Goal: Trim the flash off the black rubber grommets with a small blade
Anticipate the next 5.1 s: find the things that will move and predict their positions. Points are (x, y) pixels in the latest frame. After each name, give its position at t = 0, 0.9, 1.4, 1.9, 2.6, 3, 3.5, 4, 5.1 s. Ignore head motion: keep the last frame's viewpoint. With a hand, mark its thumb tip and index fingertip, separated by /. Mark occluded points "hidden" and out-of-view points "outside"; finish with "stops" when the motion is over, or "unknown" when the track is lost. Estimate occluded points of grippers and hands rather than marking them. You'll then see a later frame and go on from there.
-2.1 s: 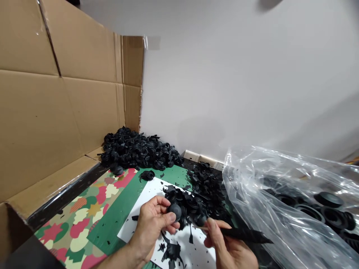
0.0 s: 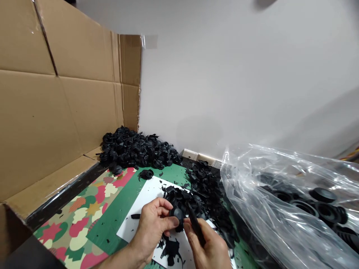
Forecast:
black-handled craft knife: (196, 228) (209, 215) (233, 217) (214, 230) (211, 240) (231, 234) (222, 233) (219, 235) (228, 228)
left hand: (182, 218)/(171, 211) (179, 219)/(173, 209) (179, 212)/(176, 204) (178, 215)/(174, 206) (179, 217)/(175, 207) (180, 218)/(176, 208) (180, 218)/(175, 207) (179, 216)/(172, 207) (177, 218)/(169, 208)
right hand: (186, 221)/(182, 226) (198, 212)/(198, 223) (220, 212)/(205, 212) (193, 220)/(190, 218) (186, 223)/(182, 224) (209, 218)/(207, 218) (195, 224)/(194, 221) (191, 225)/(190, 221) (199, 220)/(199, 219)

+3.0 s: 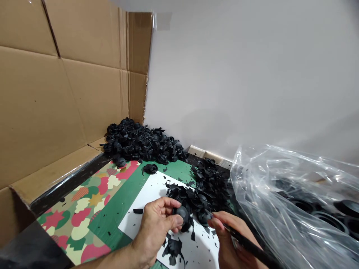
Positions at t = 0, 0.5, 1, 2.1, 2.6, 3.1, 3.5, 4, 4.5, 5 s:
black-handled craft knife: (242, 241) (231, 239) (228, 240) (238, 234) (228, 220) (207, 221) (198, 217) (212, 217) stops
black rubber grommet: (182, 217) (183, 215) (182, 214) (180, 214) (180, 212) (181, 210) (184, 207) (186, 208) (188, 211) (191, 214)
left hand: (184, 217)/(181, 206) (184, 217)/(180, 205) (183, 215)/(176, 204) (182, 217)/(173, 205) (180, 214)/(174, 202) (183, 210)/(173, 200) (186, 206)/(176, 199) (188, 206)/(178, 204) (191, 216)/(182, 217) (187, 211)/(196, 219)
right hand: (217, 221)/(215, 221) (201, 225)/(200, 221) (197, 226)/(195, 221) (205, 221)/(205, 220) (206, 216)/(201, 220) (191, 215)/(188, 223) (185, 215)/(177, 214) (197, 213)/(197, 210) (193, 213)/(191, 208) (192, 215)/(187, 212)

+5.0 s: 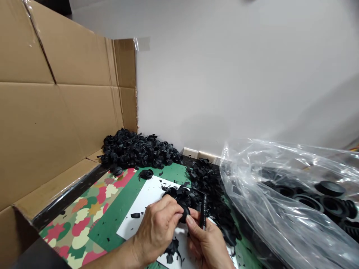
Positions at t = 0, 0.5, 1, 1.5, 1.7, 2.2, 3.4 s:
black-handled craft knife: (204, 215) (210, 217) (216, 215) (214, 218) (213, 220) (219, 217) (224, 219)
black rubber grommet: (184, 214) (188, 214) (188, 215) (190, 219) (191, 220) (192, 217) (196, 217)
left hand: (179, 210)/(189, 217) (180, 211)/(184, 219) (178, 204)/(182, 212) (184, 211)/(186, 220) (184, 212)/(185, 223) (175, 197)/(180, 205) (182, 207)/(188, 212)
right hand: (185, 214)/(183, 212) (188, 214)/(191, 205) (194, 211)/(196, 205) (193, 213)/(195, 206) (191, 213)/(192, 207) (197, 210)/(198, 205) (198, 210)/(201, 205)

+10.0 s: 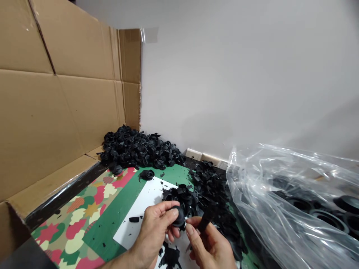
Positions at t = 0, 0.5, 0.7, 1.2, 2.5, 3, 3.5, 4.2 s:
black-handled craft knife: (203, 223) (203, 222) (203, 223) (210, 227) (214, 225) (199, 230) (190, 230) (214, 224)
left hand: (181, 208)/(180, 204) (192, 218)/(186, 206) (191, 217)/(185, 206) (189, 214)/(184, 206) (186, 212)/(180, 206) (189, 219)/(184, 210) (190, 229)/(188, 221) (187, 214)/(182, 207)
right hand: (188, 222)/(186, 225) (183, 221)/(187, 227) (185, 221)/(186, 230) (192, 219)/(189, 227) (200, 216)/(197, 231) (191, 223)/(187, 237) (193, 233)/(186, 237) (202, 217)/(198, 224)

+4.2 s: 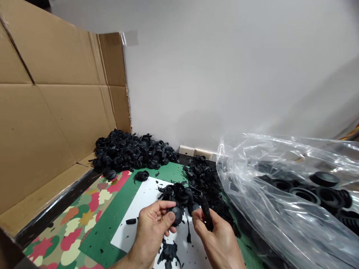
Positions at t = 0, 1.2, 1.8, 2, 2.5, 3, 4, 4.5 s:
black-handled craft knife: (207, 217) (228, 202) (217, 206) (218, 215) (201, 220) (212, 220) (200, 218) hidden
black rubber grommet: (176, 216) (185, 244) (167, 214) (166, 206) (175, 215) (173, 214) (177, 220) (167, 208)
small heap of black rubber trimmings: (179, 196) (199, 204) (189, 219) stops
left hand: (180, 210)/(176, 205) (186, 239)/(181, 217) (169, 218)/(165, 202) (165, 203)/(162, 193) (173, 209)/(173, 204) (174, 210)/(175, 202) (186, 223)/(182, 211) (168, 208)/(171, 197)
right hand: (196, 212)/(193, 219) (208, 199)/(206, 206) (202, 203)/(201, 200) (199, 207)/(196, 203) (182, 216)/(179, 208) (190, 211)/(187, 207) (184, 212)/(190, 225) unknown

